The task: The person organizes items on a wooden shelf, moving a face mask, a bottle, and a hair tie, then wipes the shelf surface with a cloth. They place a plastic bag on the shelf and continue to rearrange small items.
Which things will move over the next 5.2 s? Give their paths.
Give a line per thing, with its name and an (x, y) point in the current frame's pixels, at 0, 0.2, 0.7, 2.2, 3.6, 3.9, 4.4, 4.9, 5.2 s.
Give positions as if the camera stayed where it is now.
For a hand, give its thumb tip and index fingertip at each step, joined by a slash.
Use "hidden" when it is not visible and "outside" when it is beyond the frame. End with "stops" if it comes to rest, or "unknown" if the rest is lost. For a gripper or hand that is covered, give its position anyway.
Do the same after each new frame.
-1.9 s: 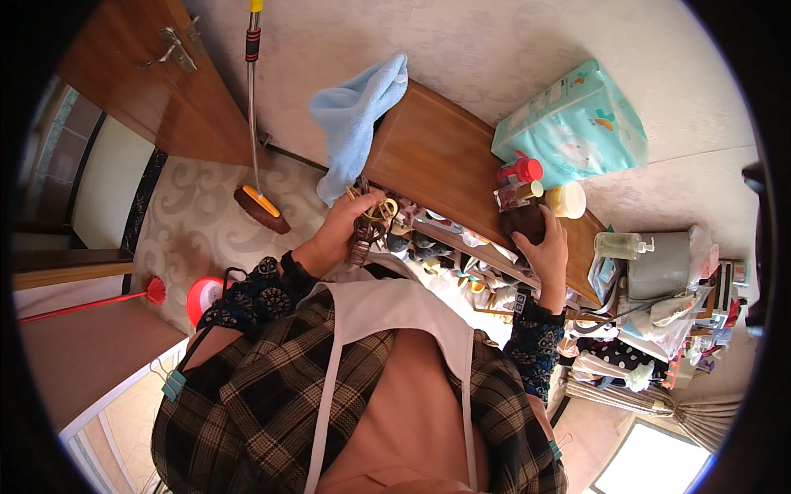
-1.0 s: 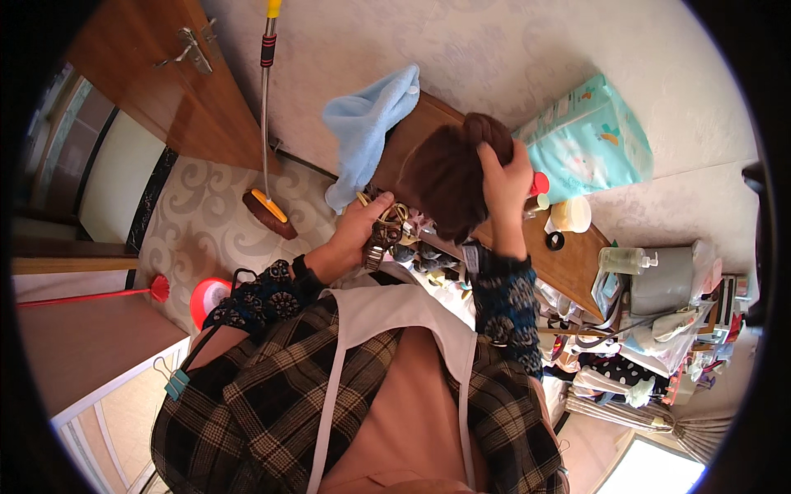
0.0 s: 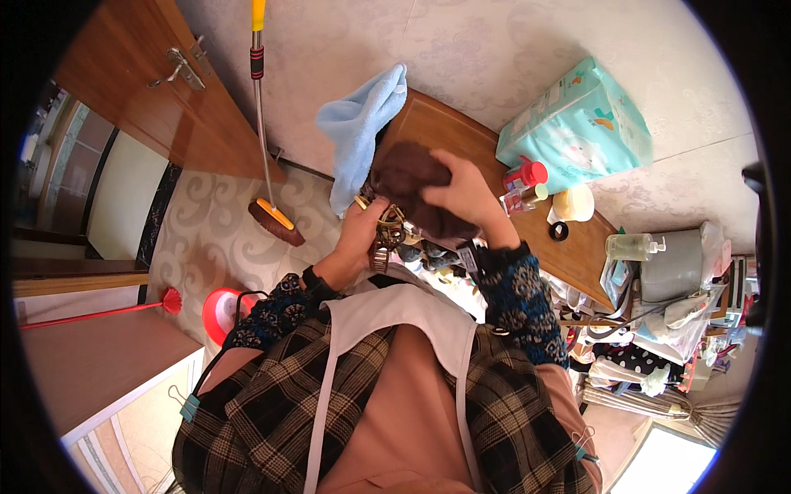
brown cloth: (414, 185) (448, 209) (420, 152) (567, 291) hidden hidden hidden hidden hidden
bunch of hair claw clips: (386, 231) (385, 230) (387, 226) (446, 200) (305, 205) (292, 209) (290, 212) (368, 199) (342, 207)
teal plastic package: (577, 130) (577, 130) (577, 130) (577, 130) (517, 78) (458, 61) (469, 71) (481, 67) (465, 76)
left hand: (386, 193)/(392, 198) (385, 194)/(393, 196) (387, 192)/(392, 195) (459, 167)/(468, 167) (305, 166)/(311, 171) (294, 170)/(300, 177) (292, 169)/(301, 176) (378, 154)/(382, 161) (351, 164)/(356, 173)
right hand: (429, 193)/(430, 158) (458, 194)/(461, 164) (436, 151)/(451, 118) (578, 298)/(595, 280) (570, 65)/(580, 46) (498, 37)/(501, 14) (523, 57)/(543, 3) (526, 33)/(526, 23) (510, 21)/(508, 16)

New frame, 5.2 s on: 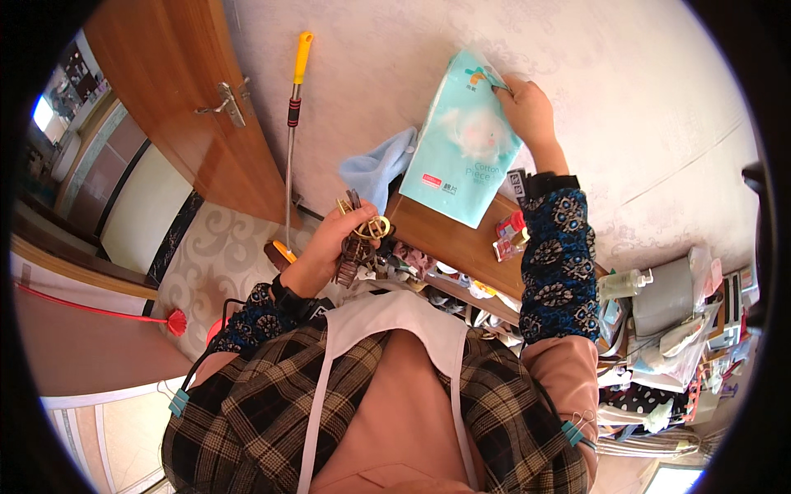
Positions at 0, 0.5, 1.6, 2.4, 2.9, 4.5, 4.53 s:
bunch of hair claw clips: (361, 238) (431, 213) (431, 214) (435, 186) (428, 174) (455, 146) (456, 145)
teal plastic package: (463, 138) (461, 135) (485, 127) stops
small glass perfume bottle: (509, 245) (509, 245) (509, 245) (512, 247) (448, 199) (432, 180) (432, 180)
jar with red lid: (512, 225) (512, 225) (512, 225) (512, 225) (512, 225) (495, 218) (490, 215)
left hand: (371, 204)/(374, 213) (443, 189)/(441, 197) (446, 187)/(446, 194) (445, 165)/(448, 170) (444, 158)/(446, 168) (466, 118)/(473, 129) (466, 117)/(473, 128)
right hand: (500, 90)/(500, 85) (499, 105)/(501, 96) (538, 264)/(564, 246) (499, 257)/(519, 246) (443, 216)/(457, 205) (483, 226)/(505, 211) (476, 224)/(498, 208)

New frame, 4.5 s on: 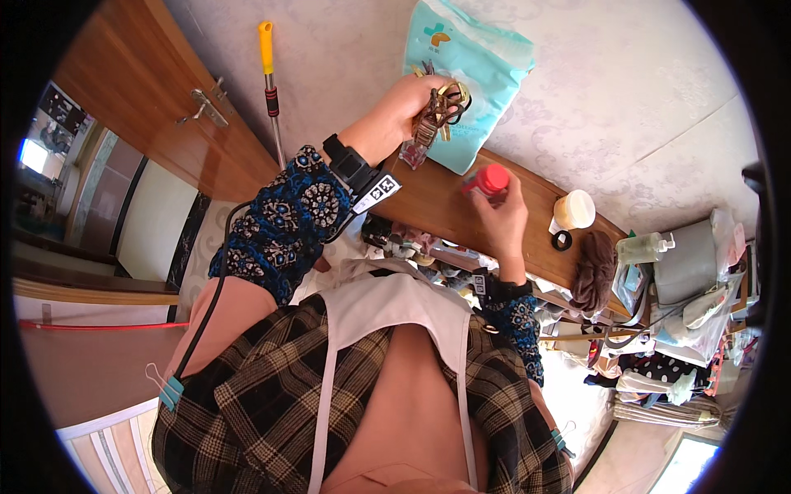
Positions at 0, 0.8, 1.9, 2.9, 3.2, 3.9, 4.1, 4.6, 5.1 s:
bunch of hair claw clips: (440, 110) (439, 113) (440, 116) (491, 211) (498, 207) (500, 200) (508, 200) (486, 202) (486, 202)
jar with red lid: (488, 182) (446, 170) stops
cream plastic tub: (573, 210) (573, 210) (492, 163) (499, 164) stops
black hair tie: (562, 241) (562, 241) (562, 241) (562, 241) (562, 241) (553, 238) (550, 239) (556, 227) (483, 242)
left hand: (447, 78)/(457, 88) (448, 80)/(459, 91) (449, 82)/(458, 94) (492, 207)/(488, 200) (489, 203)/(490, 198) (490, 205)/(493, 188) (495, 204)/(501, 191) (502, 178)/(521, 176) (461, 243)/(477, 219)
right hand: (475, 193)/(498, 173) (535, 199)/(574, 179) (478, 173)/(507, 147) (507, 254)/(523, 235) (509, 264)/(520, 249) (546, 246)/(554, 235) (547, 242)/(551, 234) (554, 234)/(556, 226) (499, 251)/(499, 240)

